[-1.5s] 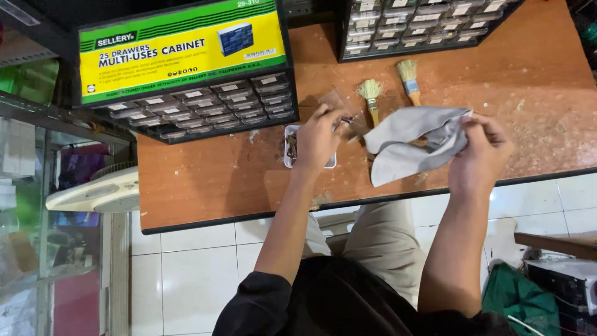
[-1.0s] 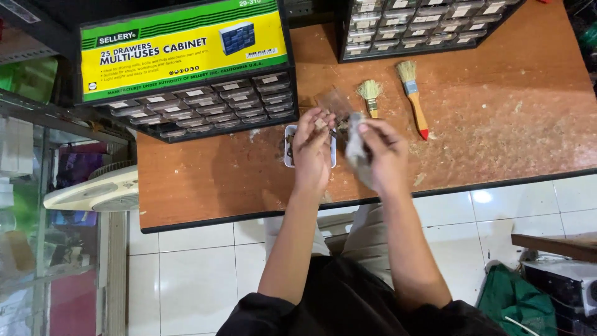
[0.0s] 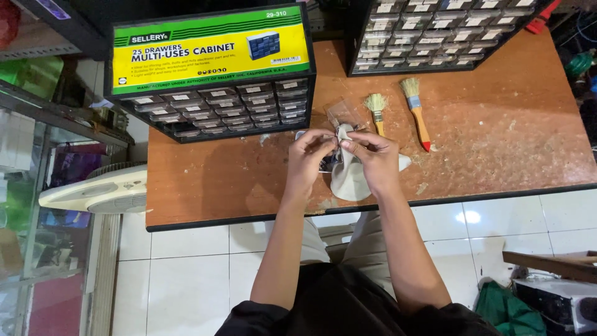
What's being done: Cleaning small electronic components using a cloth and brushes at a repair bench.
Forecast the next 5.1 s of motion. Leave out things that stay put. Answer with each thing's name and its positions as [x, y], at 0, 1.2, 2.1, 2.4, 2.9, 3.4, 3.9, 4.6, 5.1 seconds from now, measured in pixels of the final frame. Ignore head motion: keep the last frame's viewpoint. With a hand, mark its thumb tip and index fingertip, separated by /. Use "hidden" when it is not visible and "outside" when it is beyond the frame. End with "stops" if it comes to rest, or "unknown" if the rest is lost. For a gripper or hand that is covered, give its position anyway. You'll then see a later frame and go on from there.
light grey cloth: [350, 172] [347, 168] [344, 170] [343, 170] [345, 171] [344, 172] [344, 170] [338, 176] [341, 180]
small electronic component: [337, 139] [344, 136] [335, 138] [333, 138] [340, 141] [339, 142] [336, 134] [329, 140] [333, 156]
left hand: [336, 142]/[334, 131] [343, 138]/[341, 133] [332, 145]/[330, 129] [330, 141]/[331, 133] [339, 149]/[338, 142] [336, 148]/[333, 132] [332, 136]/[332, 127] [322, 136]/[325, 130] [328, 161]/[330, 136]
right hand: [338, 144]/[343, 134] [351, 134]/[355, 128] [339, 138]/[344, 131] [336, 142]/[341, 132] [339, 143]/[341, 135] [339, 143]/[340, 138] [339, 141]/[345, 133] [336, 150]/[337, 142] [336, 161]/[342, 145]

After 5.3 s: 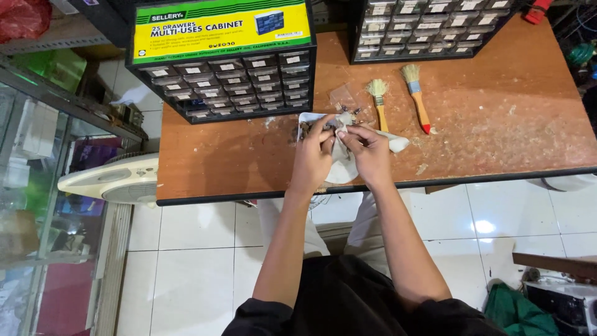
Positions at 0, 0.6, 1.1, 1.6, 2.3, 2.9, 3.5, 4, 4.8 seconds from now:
light grey cloth: [342, 157] [345, 156] [379, 143] [370, 144] [359, 147] [350, 150] [345, 136] stops
small electronic component: [335, 132] [341, 136] [353, 106] hidden hidden hidden hidden hidden hidden
small electronic component: hidden hidden hidden [333, 131] [349, 115] [338, 117] [333, 96] [323, 101] [324, 99]
left hand: [330, 140]/[335, 114] [342, 145]/[343, 135] [351, 112]/[358, 103] [326, 147]/[328, 139] [345, 124]/[347, 113] [339, 128]/[343, 116] [334, 103]/[335, 88] [325, 106]/[327, 101] [320, 103]/[324, 105]
right hand: [340, 134]/[341, 127] [342, 135]/[345, 127] [416, 126]/[413, 122] [395, 121]/[392, 118] [360, 119]/[361, 113] [342, 127]/[343, 117] [340, 99]/[340, 90] [333, 96]/[334, 88] [331, 95]/[332, 89]

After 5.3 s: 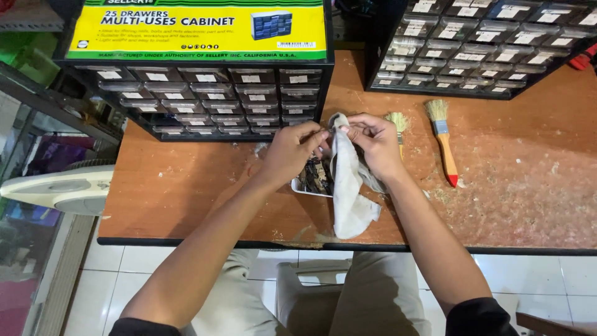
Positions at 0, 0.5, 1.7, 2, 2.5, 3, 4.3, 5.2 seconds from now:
left hand: [325, 134]/[328, 140] [326, 140]/[328, 145] [326, 140]/[331, 133] [329, 144]/[332, 137] [332, 138]/[336, 132] [328, 134]/[331, 122] [337, 143]/[341, 131] [333, 140]/[336, 130]
right hand: [341, 128]/[341, 120] [336, 137]/[337, 127] [340, 147]/[341, 137] [343, 145]/[344, 134] [344, 136]/[344, 126] [352, 134]/[353, 123] [348, 133]/[350, 126] [342, 138]/[341, 130]

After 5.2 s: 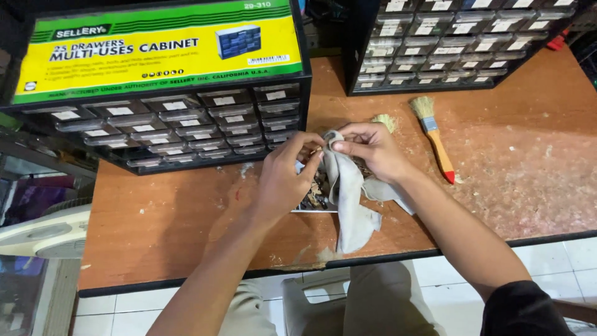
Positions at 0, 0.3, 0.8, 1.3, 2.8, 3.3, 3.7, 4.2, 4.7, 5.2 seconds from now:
light grey cloth: [350, 193] [350, 194] [351, 192] [353, 197] [349, 194] [346, 194] [395, 152] [409, 160] [373, 176] [360, 179]
small electronic component: [323, 149] [321, 151] [324, 148] [326, 160] [326, 157] [320, 146] [313, 140] [345, 133] hidden hidden
small electronic component: hidden hidden hidden hidden hidden hidden hidden hidden [323, 174] [320, 143]
left hand: [322, 153]/[324, 143] [319, 155]/[323, 145] [317, 156]/[318, 146] [325, 163]/[325, 155] [327, 162]/[323, 154] [321, 150]/[317, 136] [316, 147]/[314, 135] [329, 157]/[347, 129] [311, 189]/[310, 185] [318, 150]/[318, 139]
right hand: [330, 149]/[328, 141] [328, 149]/[326, 142] [338, 146]/[337, 142] [339, 163]/[336, 156] [326, 159]/[325, 151] [323, 153]/[325, 155] [438, 101]/[425, 98] [420, 101]/[417, 108] [351, 135]/[353, 134] [336, 145]/[333, 137]

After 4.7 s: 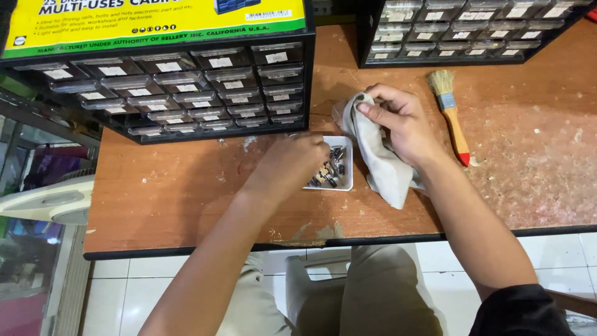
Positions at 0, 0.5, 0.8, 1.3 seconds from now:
light grey cloth: [378, 154] [364, 157] [366, 156] [366, 161]
small electronic component: [327, 152] [323, 117] [329, 120] [330, 124]
left hand: [314, 167]/[313, 164] [321, 124]/[321, 112] [329, 126]/[326, 118] [329, 134]/[331, 119]
right hand: [357, 110]/[359, 108] [341, 120]/[338, 111] [338, 125]/[338, 113] [337, 127]/[336, 118]

